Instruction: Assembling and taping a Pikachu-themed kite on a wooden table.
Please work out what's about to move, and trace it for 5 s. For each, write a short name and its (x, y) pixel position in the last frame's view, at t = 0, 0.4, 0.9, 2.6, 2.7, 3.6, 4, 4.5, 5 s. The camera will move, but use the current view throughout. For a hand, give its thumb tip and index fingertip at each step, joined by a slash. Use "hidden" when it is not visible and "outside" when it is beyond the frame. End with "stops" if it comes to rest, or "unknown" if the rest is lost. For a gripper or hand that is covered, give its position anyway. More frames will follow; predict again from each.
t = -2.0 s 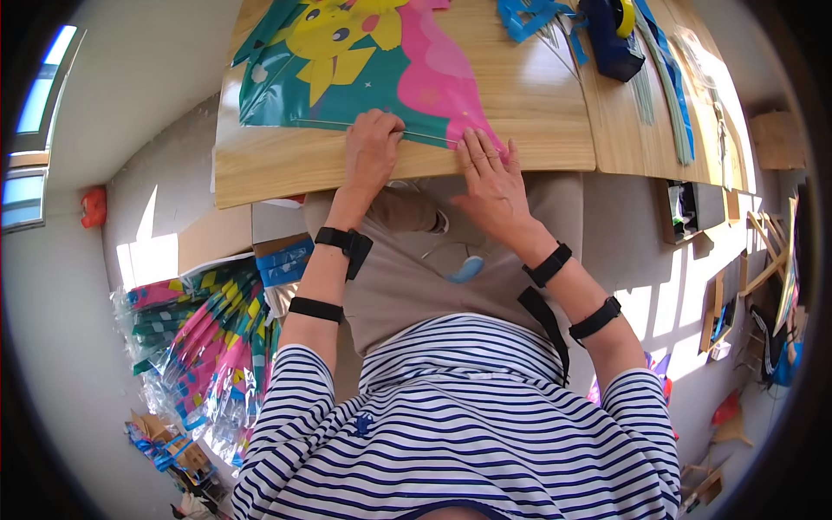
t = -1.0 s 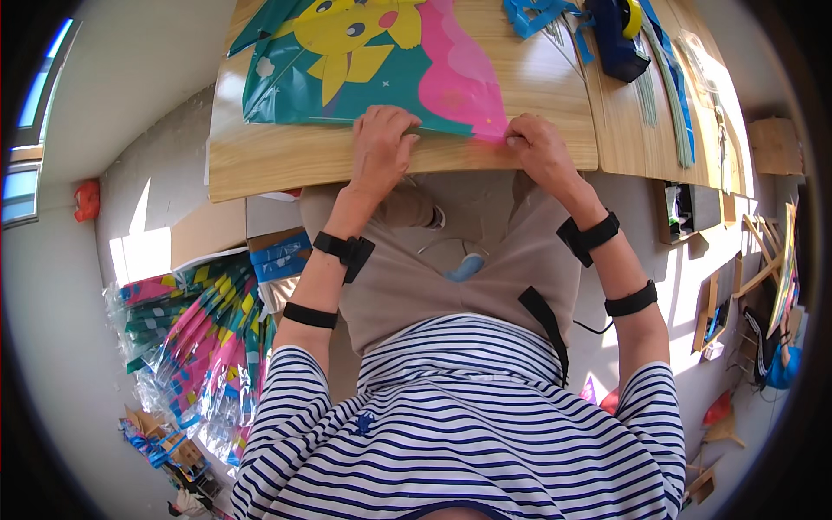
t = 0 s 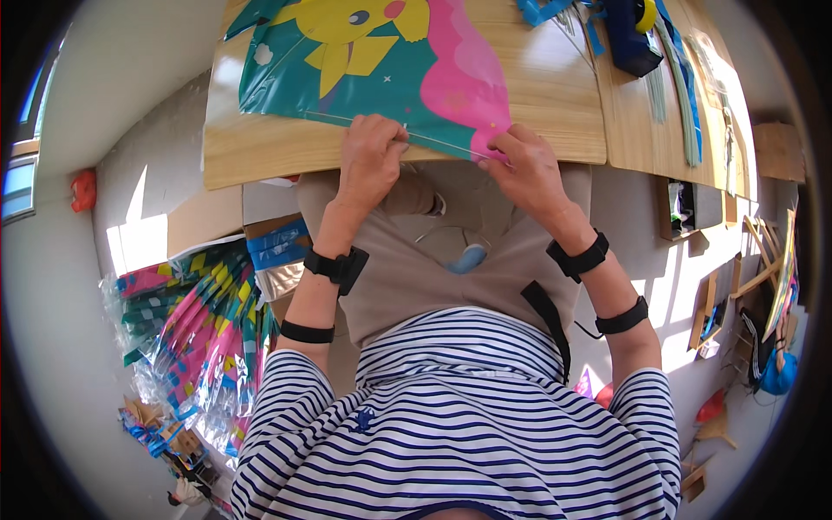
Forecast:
teal and pink Pikachu kite: (374, 45) (372, 50) (373, 50) (376, 49) (382, 49) (385, 57) stops
left hand: (401, 147)/(403, 141) (411, 150)/(411, 147) (413, 140)/(409, 133) (420, 139)/(424, 128) (427, 122)/(429, 115) (431, 119)/(434, 106) (452, 180)/(456, 144) (458, 182)/(463, 142) (457, 183)/(464, 143)
right hand: (488, 165)/(492, 150) (455, 154)/(455, 140) (450, 152)/(456, 139) (475, 141)/(470, 134) (486, 131)/(481, 125) (470, 129)/(471, 121) (470, 125)/(465, 118) (468, 120)/(471, 112) (470, 117)/(471, 113)

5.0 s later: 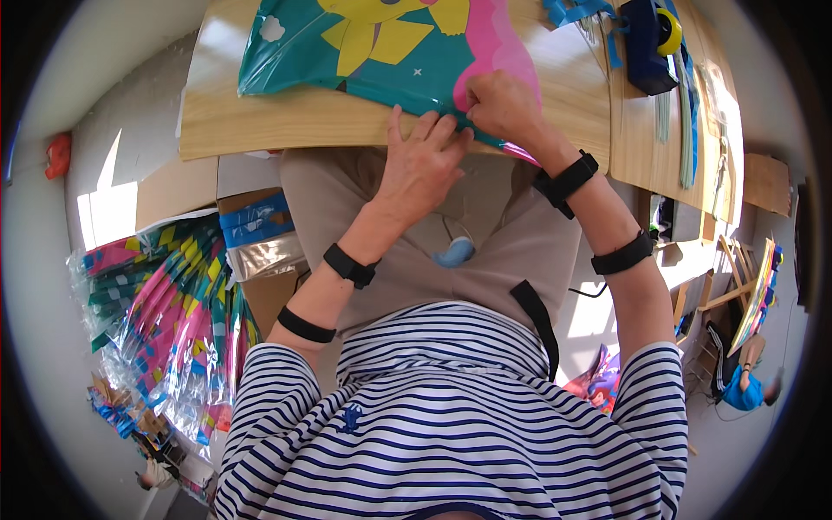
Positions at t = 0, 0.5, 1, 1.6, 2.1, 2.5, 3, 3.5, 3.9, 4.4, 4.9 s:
teal and pink Pikachu kite: (395, 34) (397, 32) (397, 30) (396, 30) (397, 30) (397, 30) (397, 29) (400, 28) (414, 31) (403, 26) (401, 21)
right hand: (476, 107)/(477, 102) (472, 108)/(477, 102) (475, 107)/(478, 100) (475, 108)/(476, 97) (470, 110)/(475, 100) (472, 106)/(472, 99) (475, 105)/(475, 96) (501, 98)/(507, 90) (538, 151)/(551, 142) (540, 186)/(547, 173) (554, 184)/(554, 182)

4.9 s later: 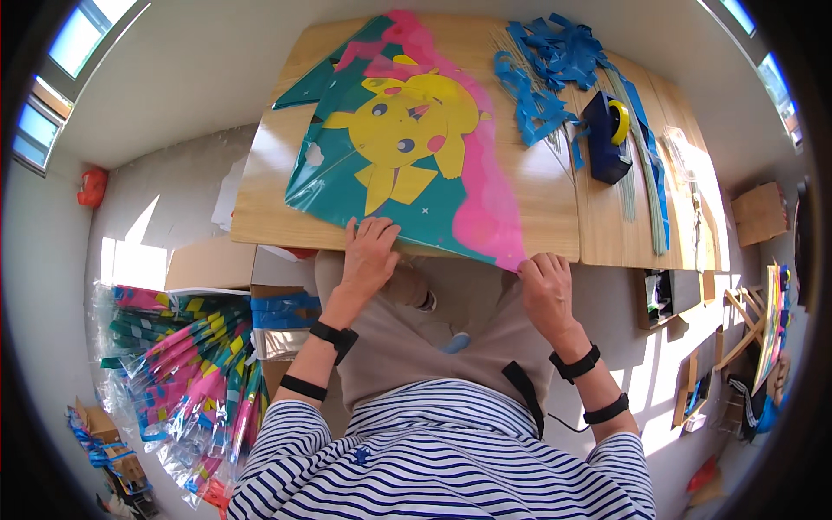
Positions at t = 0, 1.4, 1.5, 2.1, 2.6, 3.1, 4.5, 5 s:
teal and pink Pikachu kite: (410, 156) (356, 149) (352, 144) (348, 158) (354, 149) (359, 150) (377, 178) (377, 178)
left hand: (393, 252)/(396, 226) (183, 139)/(181, 140) (186, 135)/(183, 136) (235, 107)/(231, 104) (254, 88)/(250, 76) (399, 218)/(394, 182) (491, 297)/(491, 292) (458, 264)/(463, 277)
right hand: (528, 276)/(527, 274) (620, 157)/(615, 163) (602, 160)/(598, 167) (521, 190)/(529, 198) (517, 195)/(527, 204) (527, 161)/(540, 166) (496, 363)/(501, 356) (505, 385)/(503, 373)

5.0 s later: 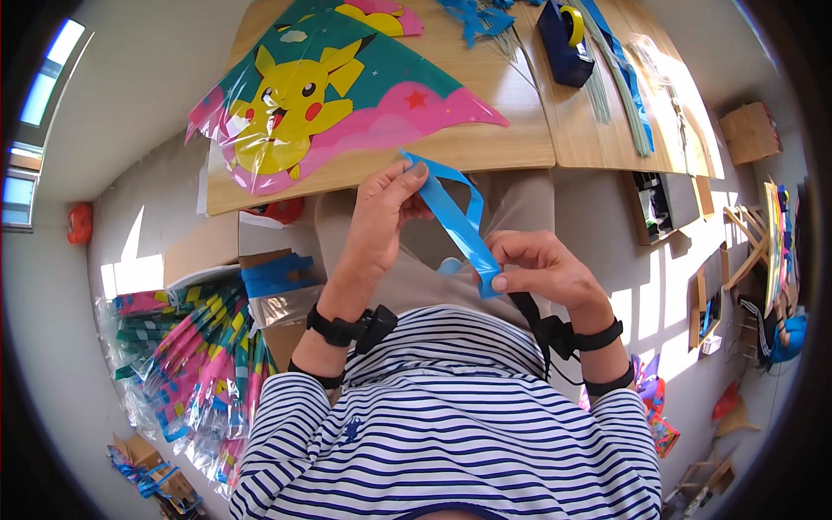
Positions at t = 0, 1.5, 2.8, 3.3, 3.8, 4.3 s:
teal and pink Pikachu kite: (320, 94) (321, 95) (325, 76) (326, 76) (330, 80) (330, 84)
blue ribbon strip: (462, 230) (484, 187) (480, 219) (479, 218) (493, 192) (486, 210)
left hand: (420, 166)/(429, 179) (320, 149)/(290, 134) (409, 111)/(404, 88) (430, 103)/(415, 81) (418, 103)/(412, 85) (459, 185)/(472, 154)
right hand: (496, 288)/(493, 277) (492, 186)/(488, 201) (457, 159)/(461, 153) (463, 164)/(466, 160) (490, 151)/(489, 163) (474, 167)/(475, 181)

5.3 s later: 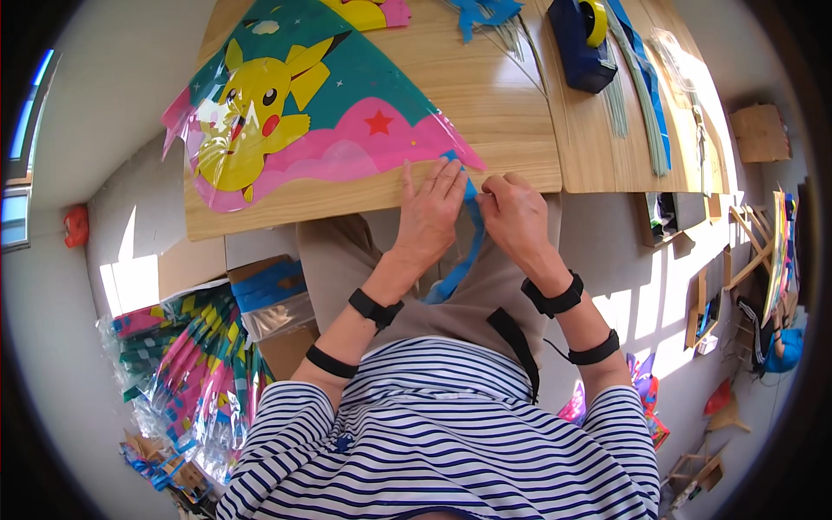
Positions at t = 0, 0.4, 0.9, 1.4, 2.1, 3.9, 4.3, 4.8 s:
blue ribbon strip: (476, 234) (475, 224) (467, 198) (464, 189) (463, 189) (478, 184) (479, 184) (455, 155)
right hand: (482, 199)/(486, 192) (473, 177)/(460, 156) (472, 173)/(457, 155) (529, 123)/(536, 104) (606, 63)/(602, 63) (456, 133)/(453, 137) (454, 137)/(451, 143) (453, 138)/(450, 143)

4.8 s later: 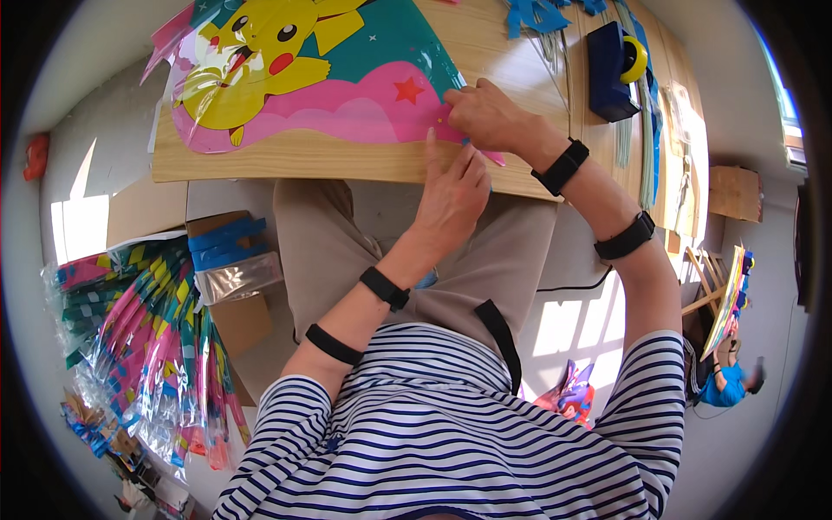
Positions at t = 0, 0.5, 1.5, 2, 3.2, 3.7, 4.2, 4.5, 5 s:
teal and pink Pikachu kite: (307, 49) (307, 49) (315, 37) (425, 36) (419, 61) stops
blue ribbon strip: (468, 143) (471, 144) (504, 157) (570, 147) (514, 150) stops
blue ribbon strip: hidden hidden hidden hidden outside (307, 114) (301, 161) (262, 250) (237, 289)
left hand: (469, 189)/(482, 166) (473, 191)/(482, 168) (393, 153)/(388, 118) (462, 159)/(443, 117) (329, 160)/(318, 128) (295, 189)/(313, 174) (294, 282)/(295, 283) (199, 270)/(205, 255) (193, 298)/(190, 267)
right hand: (472, 126)/(468, 130) (474, 104)/(476, 99) (513, 110)/(516, 110) (635, 30)/(634, 30) (500, 32)/(512, 30) (314, 206)/(300, 180) (292, 264)/(279, 214) (270, 266)/(270, 265) (247, 300)/(240, 270)

